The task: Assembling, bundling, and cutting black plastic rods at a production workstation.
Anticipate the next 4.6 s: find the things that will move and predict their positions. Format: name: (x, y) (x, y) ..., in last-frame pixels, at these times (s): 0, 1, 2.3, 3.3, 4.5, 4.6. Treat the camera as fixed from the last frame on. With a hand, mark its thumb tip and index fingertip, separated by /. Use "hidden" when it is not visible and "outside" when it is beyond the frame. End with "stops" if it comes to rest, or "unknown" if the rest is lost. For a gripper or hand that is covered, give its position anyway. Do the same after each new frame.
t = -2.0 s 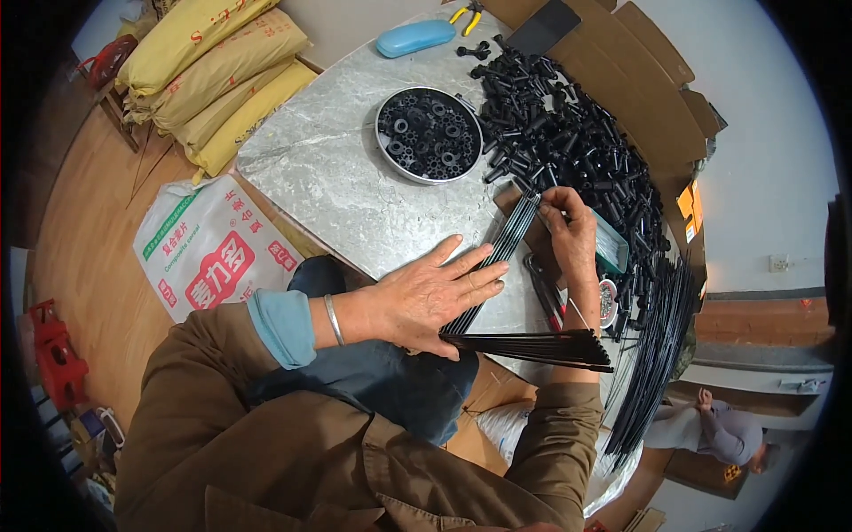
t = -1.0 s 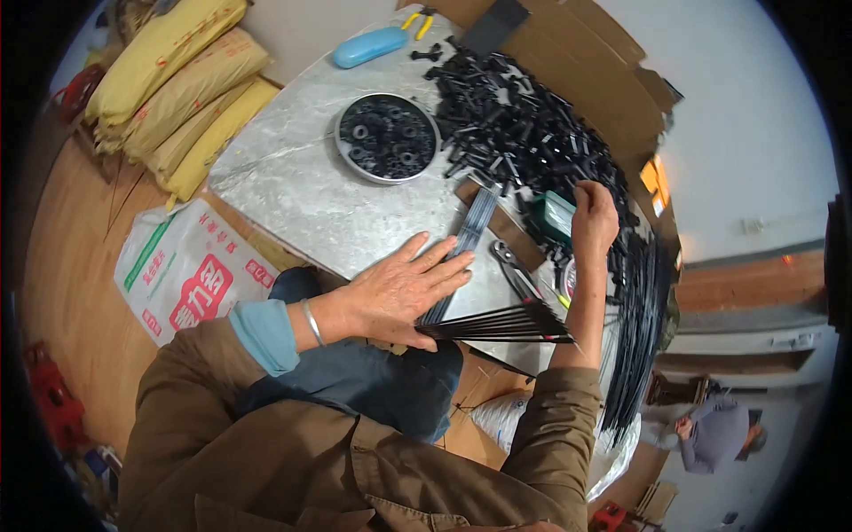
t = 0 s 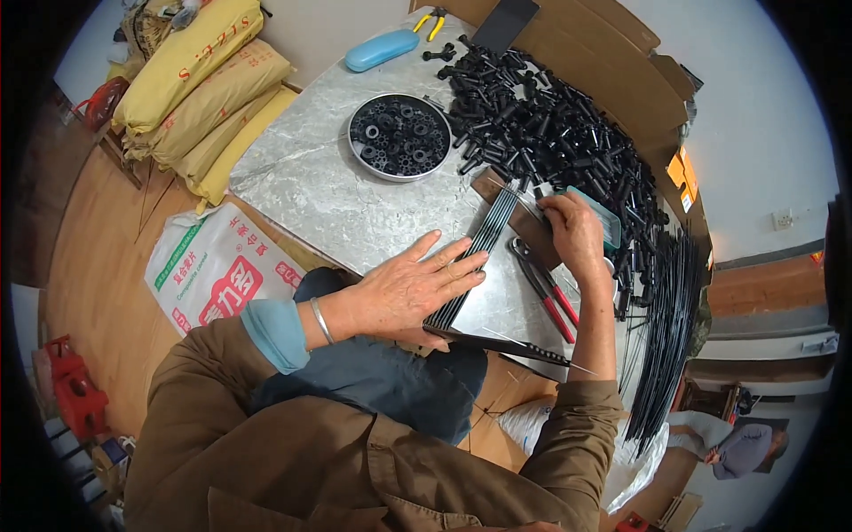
bundle of black umbrella ribs: (453, 301) hidden (453, 303) (453, 305) (418, 353) (426, 348)
thin metal wire: (524, 202) (516, 197) (512, 192) (509, 194) hidden hidden
right hand: (551, 209)/(545, 205) (555, 211)/(549, 206) (545, 201)/(540, 196) (481, 258)/(472, 225) (375, 448)/(375, 410) (378, 444)/(381, 402)

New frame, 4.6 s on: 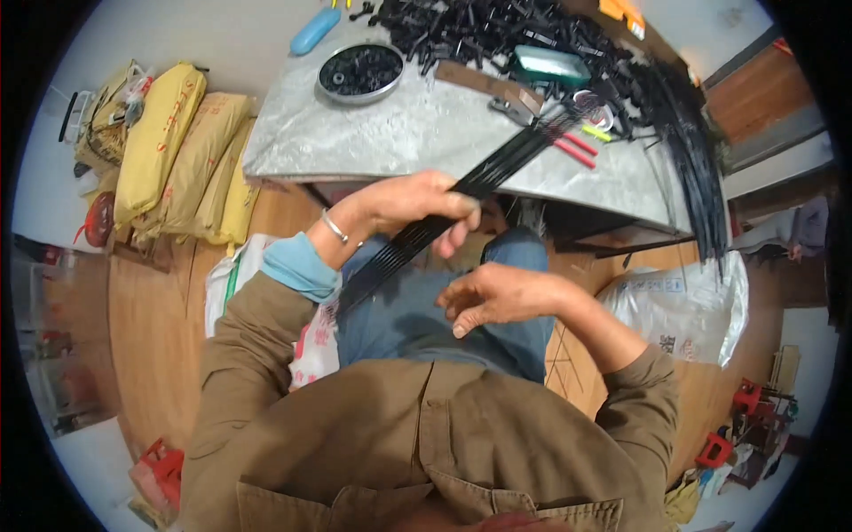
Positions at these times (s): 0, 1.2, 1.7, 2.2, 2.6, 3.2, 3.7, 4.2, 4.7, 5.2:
bundle of black umbrella ribs: (453, 205) (463, 257) (524, 280) (479, 325) (481, 317) (483, 292) (493, 275) (496, 282) (494, 282) (482, 291)
thin metal wire: hidden (463, 217) (531, 252) (487, 239) (496, 238) (513, 233) (518, 225) (512, 227) (516, 227) (500, 220)
black plastic umbrella runner: hidden hidden hidden hidden hidden hidden hidden (462, 40) (480, 40) (430, 191)
left hand: (471, 216)/(468, 233) (479, 259)/(484, 266) (518, 247)/(530, 274) (505, 249)/(514, 239) (501, 253)/(508, 250) (487, 212)/(489, 193) (457, 16)/(444, 15) (465, 48)/(459, 43) (474, 50)/(475, 41) (464, 186)/(466, 187)
right hand: (455, 328)/(444, 291) (434, 349)/(433, 340) (612, 201)/(556, 161) (526, 233)/(523, 231) (533, 239)/(534, 239) (482, 256)/(465, 251) (495, 240)/(480, 241) (497, 245)/(482, 242) (494, 245)/(477, 244) (489, 241)/(476, 244)

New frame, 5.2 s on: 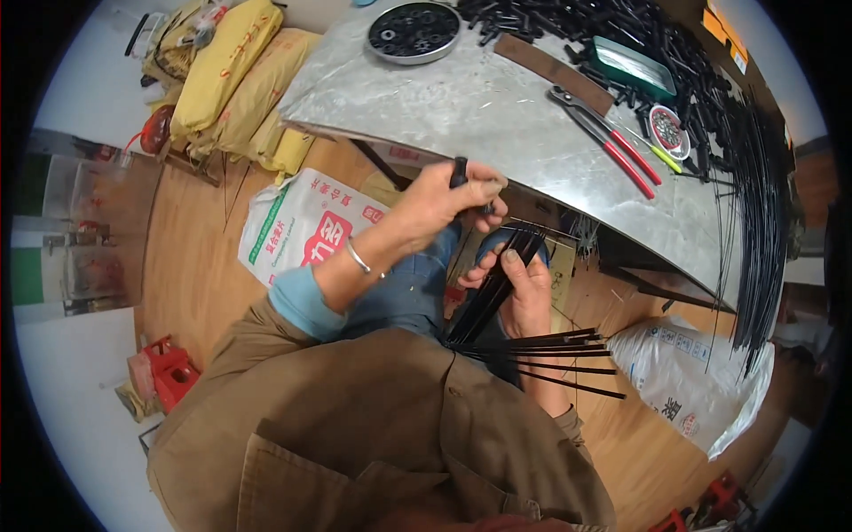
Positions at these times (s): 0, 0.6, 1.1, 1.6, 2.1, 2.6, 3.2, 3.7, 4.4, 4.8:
bundle of black umbrella ribs: (485, 301) (461, 309) (465, 308) (469, 305) stops
thin metal wire: (530, 231) (516, 244) (521, 245) (524, 244) (524, 243) (523, 242) (521, 242) (519, 240) stops
black plastic umbrella runner: (459, 178) (457, 193) (473, 190) (473, 184) (472, 183) (469, 184) (468, 181) (468, 181) (464, 183) (446, 185)
left hand: (497, 183)/(503, 184) (487, 195)/(492, 197) (508, 200)/(509, 198) (508, 200)/(504, 194) (507, 199)/(505, 194) (503, 197)/(508, 191) (503, 198)/(504, 192) (502, 199)/(504, 193) (501, 204)/(500, 200) (489, 197)/(490, 193)
right hand: (509, 251)/(496, 248) (487, 256)/(475, 252) (493, 254)/(479, 251) (491, 253)/(479, 251) (491, 253)/(479, 249) (491, 253)/(480, 247) (489, 252)/(481, 247) (487, 251)/(479, 246) (482, 250)/(480, 239) (484, 248)/(484, 239)

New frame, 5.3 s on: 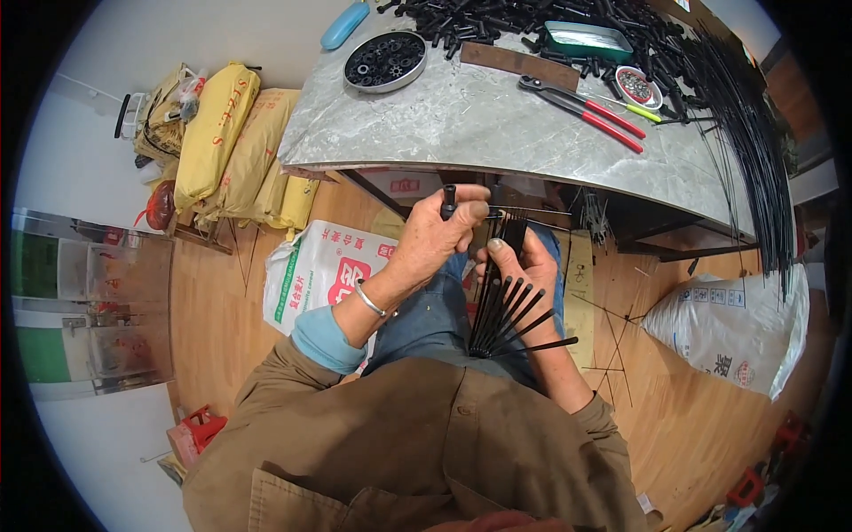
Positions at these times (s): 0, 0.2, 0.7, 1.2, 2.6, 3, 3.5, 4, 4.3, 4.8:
bundle of black umbrella ribs: (493, 290) (493, 288) (493, 283) (488, 284) (487, 288) (486, 291) (486, 294) (482, 302) stops
thin metal wire: (522, 219) (523, 219) (515, 215) (510, 218) (499, 215) (500, 218) (503, 220) (500, 214) stops
black plastic umbrella runner: (449, 203) (453, 210) (450, 210) (444, 218) (445, 220) (445, 219) (431, 192) (489, 180) stops
left hand: (486, 209)/(486, 206) (493, 222)/(491, 211) (487, 219)/(488, 207) (482, 219)/(485, 210) (482, 222)/(484, 213) (483, 226)/(486, 220) (449, 183)/(471, 188) (493, 164)/(510, 164) (498, 172)/(509, 162) (499, 181)/(506, 174)
right hand: (494, 240)/(492, 229) (494, 239)/(492, 226) (490, 244)/(479, 248) (483, 245)/(475, 251) (480, 250)/(471, 257) (479, 251)/(474, 248) (480, 238)/(488, 215) (483, 235)/(483, 228) stops

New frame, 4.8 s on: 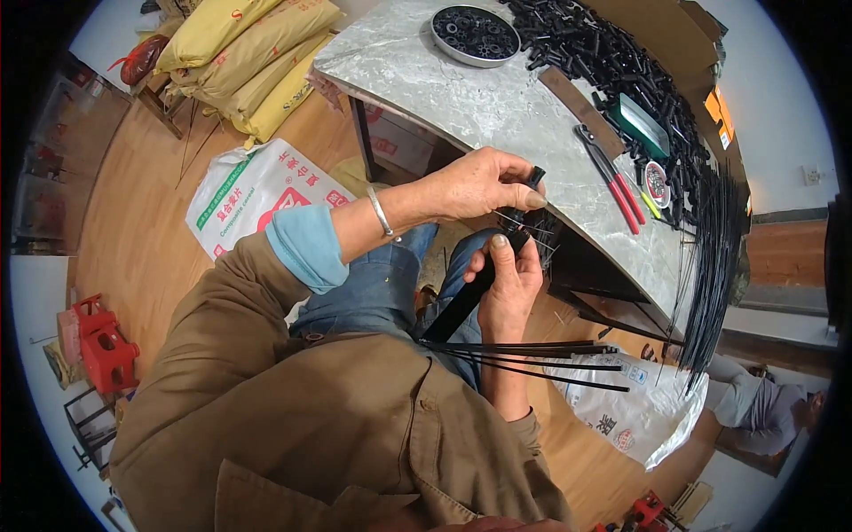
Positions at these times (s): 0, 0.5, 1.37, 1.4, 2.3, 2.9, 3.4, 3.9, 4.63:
bundle of black umbrella ribs: (466, 298) (468, 294) (471, 293) (470, 292) (478, 296) (476, 294) (485, 285) (462, 269) (472, 261)
thin metal wire: (522, 229) (521, 227) (521, 231) (520, 231) (522, 245) (533, 244) (543, 243) (526, 227) (528, 225)
black plastic umbrella runner: (524, 197) (522, 195) (520, 197) (518, 196) (529, 215) (526, 203) (537, 200) (529, 186) (536, 194)
left hand: (541, 205)/(541, 199) (542, 192)/(536, 202) (516, 230)/(514, 218) (514, 232)/(513, 219) (511, 250)/(523, 232) (510, 236)/(519, 220) (518, 310)/(543, 258) (519, 225)/(518, 200) (514, 228)/(517, 202)
right hand: (499, 236)/(498, 229) (500, 235)/(497, 227) (497, 234)/(494, 222) (496, 233)/(492, 220) (496, 258)/(484, 254) (496, 242)/(492, 225) (509, 237)/(508, 226) (497, 220)/(509, 202) (501, 232)/(494, 236)

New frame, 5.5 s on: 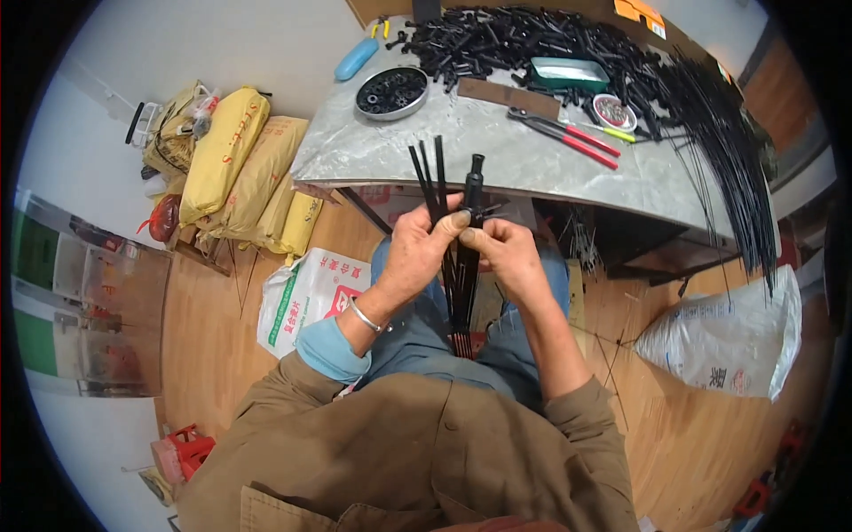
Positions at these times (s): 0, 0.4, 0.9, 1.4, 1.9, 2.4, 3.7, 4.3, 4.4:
red-handled cutting pliers: (566, 134) (566, 134) (566, 134) (566, 134) (566, 134) (566, 134) (554, 130) (536, 252) (536, 250)
left hand: (462, 214)/(466, 198) (469, 212)/(474, 206) (463, 208)/(468, 197) (469, 209)/(478, 201) (468, 201)/(494, 208) (468, 193)/(488, 207) (469, 210)/(488, 227) (469, 196)/(486, 213) (472, 199)/(489, 213)
right hand: (460, 233)/(475, 250) (457, 232)/(470, 242) (467, 227)/(479, 245) (475, 230)/(485, 245) (469, 227)/(482, 205) (481, 221)/(491, 207) (564, 145)/(579, 139) (561, 275)/(571, 263) (567, 277)/(573, 258)

